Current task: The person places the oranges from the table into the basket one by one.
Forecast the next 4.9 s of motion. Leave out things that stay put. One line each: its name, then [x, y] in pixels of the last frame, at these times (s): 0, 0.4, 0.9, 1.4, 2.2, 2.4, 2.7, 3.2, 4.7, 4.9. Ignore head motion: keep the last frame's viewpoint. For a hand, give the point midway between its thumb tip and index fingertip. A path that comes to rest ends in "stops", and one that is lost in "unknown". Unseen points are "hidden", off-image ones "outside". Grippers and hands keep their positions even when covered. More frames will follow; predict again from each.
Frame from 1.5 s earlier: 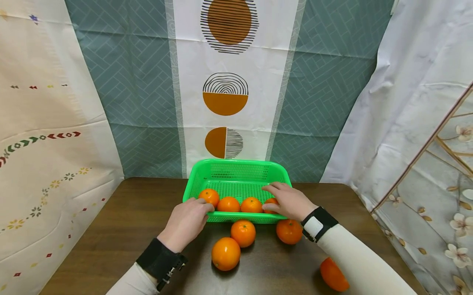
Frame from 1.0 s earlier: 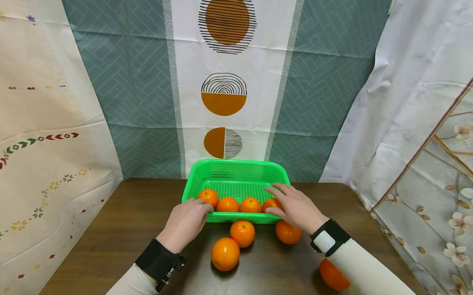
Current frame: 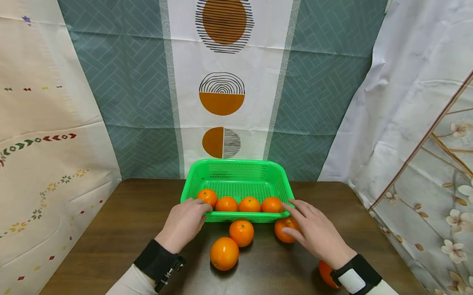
right hand: [281, 218] [284, 225] [290, 235] [298, 243] [304, 256] [304, 258] [304, 260] [307, 266] [311, 272] [310, 271]

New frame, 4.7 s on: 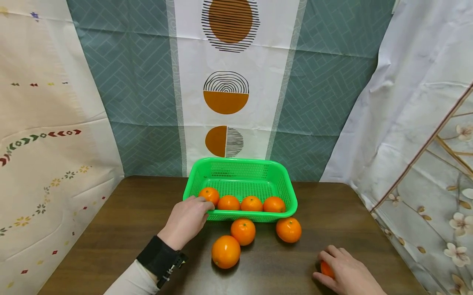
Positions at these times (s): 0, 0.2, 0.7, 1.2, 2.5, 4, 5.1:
orange: [335, 270] [334, 268] [331, 260] [325, 251] [309, 222] [289, 198] [277, 187]
right hand: [312, 273] [311, 272] [310, 265] [306, 254] [291, 224] [273, 199] [263, 188]

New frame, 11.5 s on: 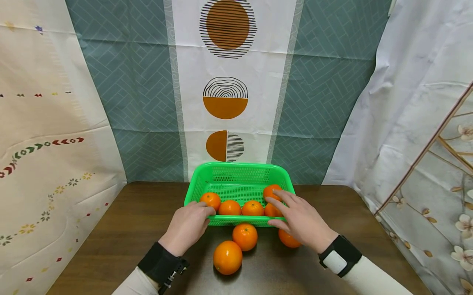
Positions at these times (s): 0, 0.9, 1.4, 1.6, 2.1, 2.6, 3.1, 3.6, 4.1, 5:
right hand: [266, 212] [277, 232] [281, 239] [283, 241] [281, 240] [279, 239] [279, 240] [279, 241] [279, 241] [284, 244]

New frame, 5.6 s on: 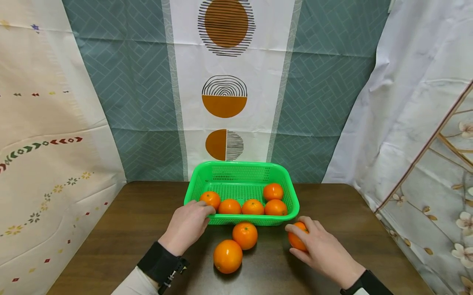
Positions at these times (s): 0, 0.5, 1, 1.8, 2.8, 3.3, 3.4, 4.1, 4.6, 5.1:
orange: [301, 236] [297, 230] [290, 217] [278, 207] [273, 194] [269, 190] [268, 189] [263, 183] [259, 182] [255, 182]
right hand: [285, 242] [282, 235] [274, 222] [264, 213] [258, 199] [255, 195] [255, 194] [250, 189] [246, 188] [243, 188]

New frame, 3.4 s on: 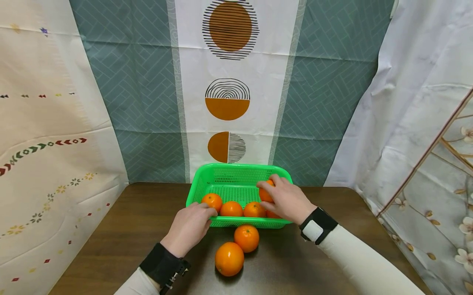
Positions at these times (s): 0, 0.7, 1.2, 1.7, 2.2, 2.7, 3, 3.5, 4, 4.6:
orange: [271, 192] [265, 186] [261, 184] [257, 185] [255, 188] [252, 190] stops
right hand: [257, 196] [252, 191] [249, 190] [245, 191] [243, 191] [239, 194] stops

